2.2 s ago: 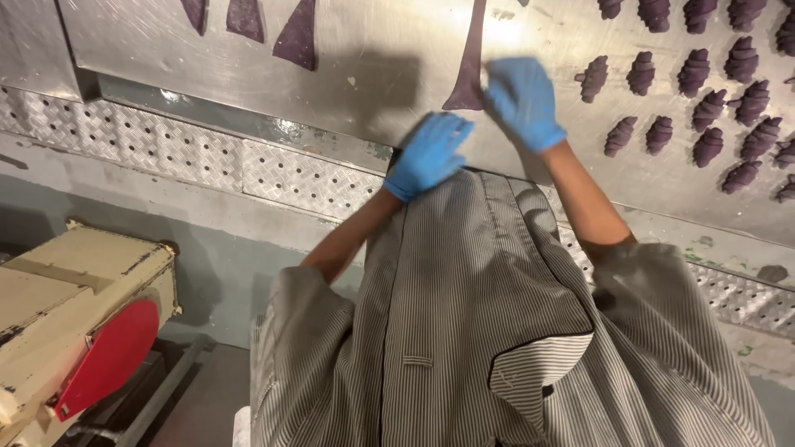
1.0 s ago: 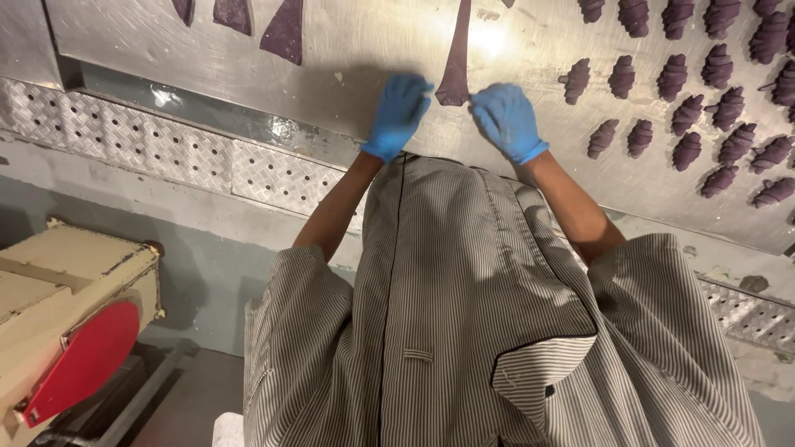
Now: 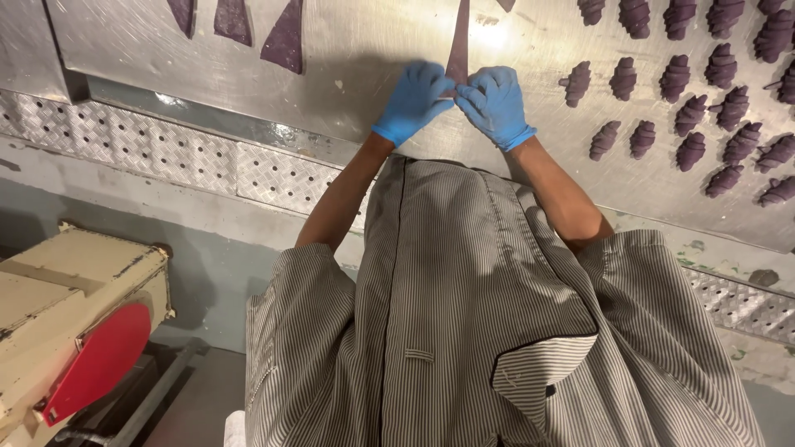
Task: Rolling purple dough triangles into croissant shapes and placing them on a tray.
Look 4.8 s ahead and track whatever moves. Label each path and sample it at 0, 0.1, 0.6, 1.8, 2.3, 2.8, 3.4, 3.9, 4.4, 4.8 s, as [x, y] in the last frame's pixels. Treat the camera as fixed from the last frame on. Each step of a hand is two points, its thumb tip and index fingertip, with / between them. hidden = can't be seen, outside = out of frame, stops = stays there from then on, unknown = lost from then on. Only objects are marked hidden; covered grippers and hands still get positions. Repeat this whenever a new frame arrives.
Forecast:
purple dough piece: [457, 65] [457, 64] [454, 60] [459, 55] [491, 60] [519, 68] [526, 61] [569, 63] [626, 70] [596, 57]
purple dough piece: [506, 4] [506, 4] [506, 4] [506, 4] [506, 4] [506, 4] [506, 4] [506, 4] outside [493, 66]
left hand: [451, 99]/[445, 83] [449, 100]/[446, 86] [452, 90]/[445, 70] [451, 53]/[460, 47] [477, 66]/[488, 43] [496, 66]/[509, 53] [494, 65]/[506, 40] [503, 37]/[491, 13] [525, 13]/[518, 7] [487, 79]/[476, 52]
right hand: [456, 100]/[459, 86] [457, 98]/[459, 83] [455, 88]/[459, 69] [465, 59]/[481, 6] [496, 66]/[503, 7] [518, 65]/[529, 5] [516, 62]/[530, 6] [540, 69]/[537, 67] [534, 66]/[532, 70] [512, 35]/[479, 41]

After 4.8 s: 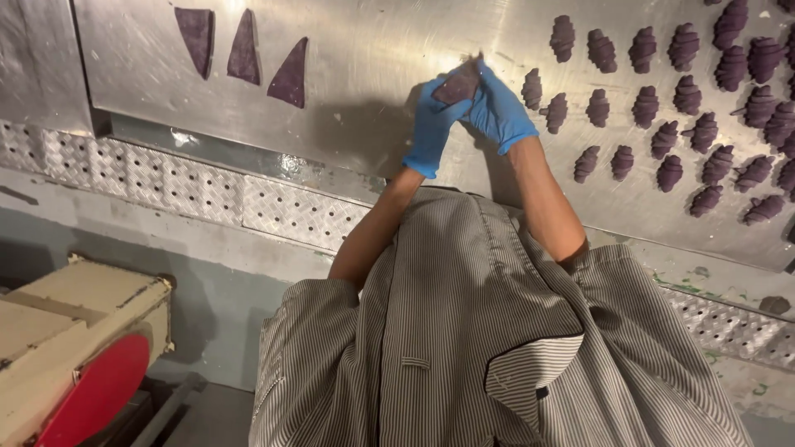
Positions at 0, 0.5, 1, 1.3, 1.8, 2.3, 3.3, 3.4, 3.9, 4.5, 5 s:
purple dough piece: [458, 83] [453, 109] [456, 83] [457, 72] [454, 84] [454, 83] [446, 80] [446, 79] [448, 74] stops
left hand: [466, 103]/[455, 81] [451, 165]/[433, 141] [475, 163]/[463, 117] [476, 167]/[464, 122] [459, 172]/[456, 128] [427, 115]/[436, 110] [438, 120]/[433, 107] [442, 118]/[433, 107] [446, 95]/[439, 78] stops
right hand: [483, 64]/[455, 70] [456, 86]/[443, 88] [458, 52]/[447, 55] [464, 7]/[455, 8] [469, 73]/[472, 51] [466, 121]/[462, 106] [445, 122]/[453, 104] [444, 119]/[454, 103] [445, 109]/[453, 96] [446, 99]/[449, 85] [448, 99]/[451, 79]

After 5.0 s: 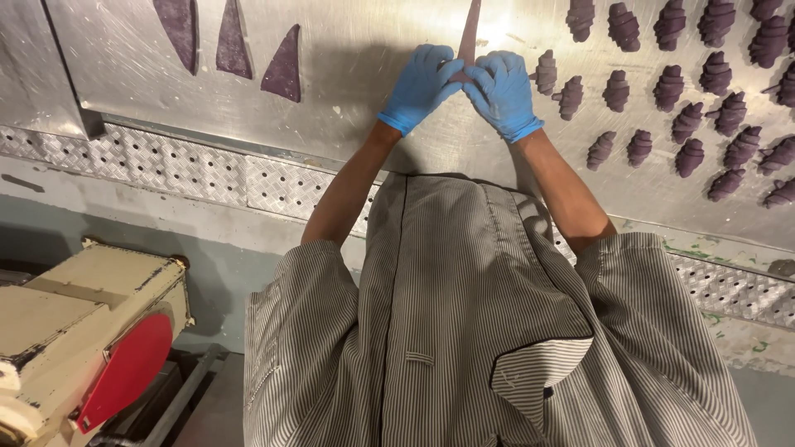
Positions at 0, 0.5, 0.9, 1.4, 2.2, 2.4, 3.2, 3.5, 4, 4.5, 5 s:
purple dough piece: [466, 60] [462, 59] [465, 38] [483, 45] [492, 61] [492, 54] hidden hidden hidden hidden hidden
purple dough piece: [283, 68] [283, 68] [283, 68] [283, 68] [283, 68] [283, 68] [285, 45] [286, 61] [472, 71] [480, 108] [442, 96]
left hand: [461, 85]/[459, 61] [459, 85]/[461, 59] [468, 65]/[472, 45] [473, 65]/[482, 51] [484, 71]/[495, 51] [486, 67]/[496, 45] [316, 65]/[287, 41] [298, 82]/[275, 69] [442, 86]/[443, 62] [449, 105]/[452, 89] [413, 97]/[422, 90]
right hand: [463, 85]/[467, 64] [462, 84]/[466, 60] [467, 69]/[475, 43] [485, 59]/[493, 9] [500, 63]/[512, 15] [504, 60]/[519, 11] outside outside [443, 102]/[461, 71] [475, 105]/[473, 97] [529, 48]/[520, 56]

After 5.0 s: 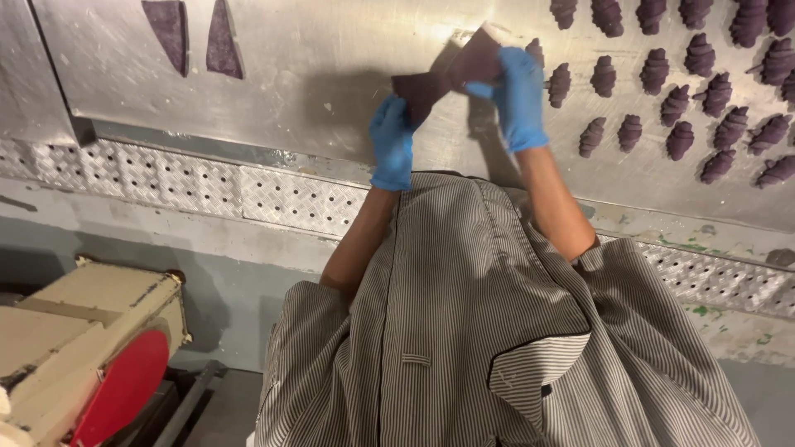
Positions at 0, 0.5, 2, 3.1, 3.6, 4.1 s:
purple dough piece: [419, 94] [409, 85] [425, 64] [417, 72] [417, 76] [413, 68]
purple dough piece: [477, 60] [491, 25] stops
left hand: [401, 102]/[409, 95] [408, 107]/[404, 87] [462, 153]/[450, 106] [427, 100]/[423, 79] [421, 123]/[414, 110] [423, 107]/[415, 90]
right hand: [506, 50]/[499, 58] [470, 85]/[479, 71] unknown

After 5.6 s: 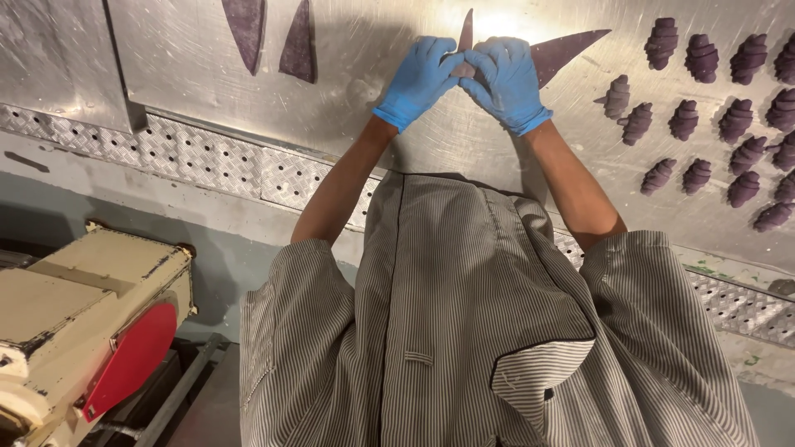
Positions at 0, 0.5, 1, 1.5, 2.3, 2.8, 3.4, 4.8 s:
purple dough piece: [465, 60] [478, 46] [487, 59] [496, 68] [623, 87] [705, 78] [705, 78] hidden
purple dough piece: [298, 47] [298, 47] [298, 47] [298, 47] [384, 19] [438, 40] [492, 182] [487, 142]
left hand: [463, 80]/[463, 54] [469, 51]/[475, 42] [481, 57]/[491, 36] [487, 71]/[485, 29] [404, 33]/[400, 13] [484, 35]/[482, 30] [553, 114]/[554, 80] [469, 171]/[463, 152]
right hand: [459, 82]/[466, 55] [477, 66]/[503, 7] [499, 63]/[512, 4] [508, 70]/[511, 23] [624, 89]/[659, 90] [513, 121]/[535, 91] [547, 119]/[544, 108] [483, 110]/[474, 109]

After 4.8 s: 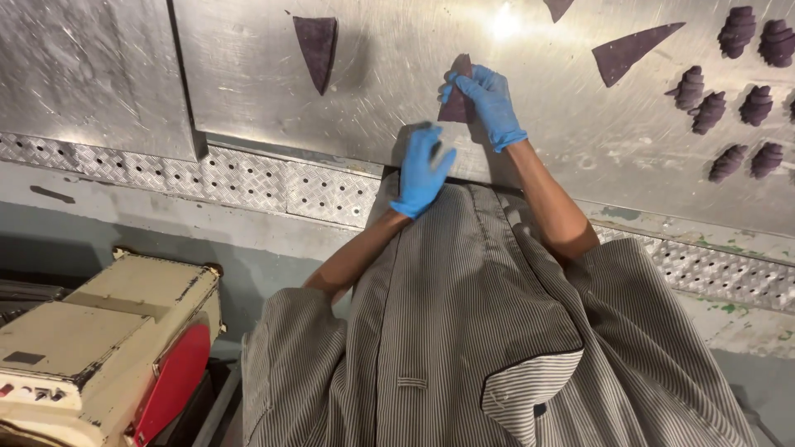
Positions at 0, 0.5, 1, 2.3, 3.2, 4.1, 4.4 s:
purple dough piece: [457, 97] [472, 58] [472, 52] [465, 54] [463, 42] [462, 36] [461, 28]
left hand: [447, 144]/[442, 125] [480, 152]/[472, 101] [479, 149]/[476, 97] [439, 101]/[446, 85] [454, 81]/[448, 65] [455, 71]/[455, 54] [457, 65]/[456, 42]
right hand: [459, 77]/[450, 77] [476, 8]/[468, 10] unknown

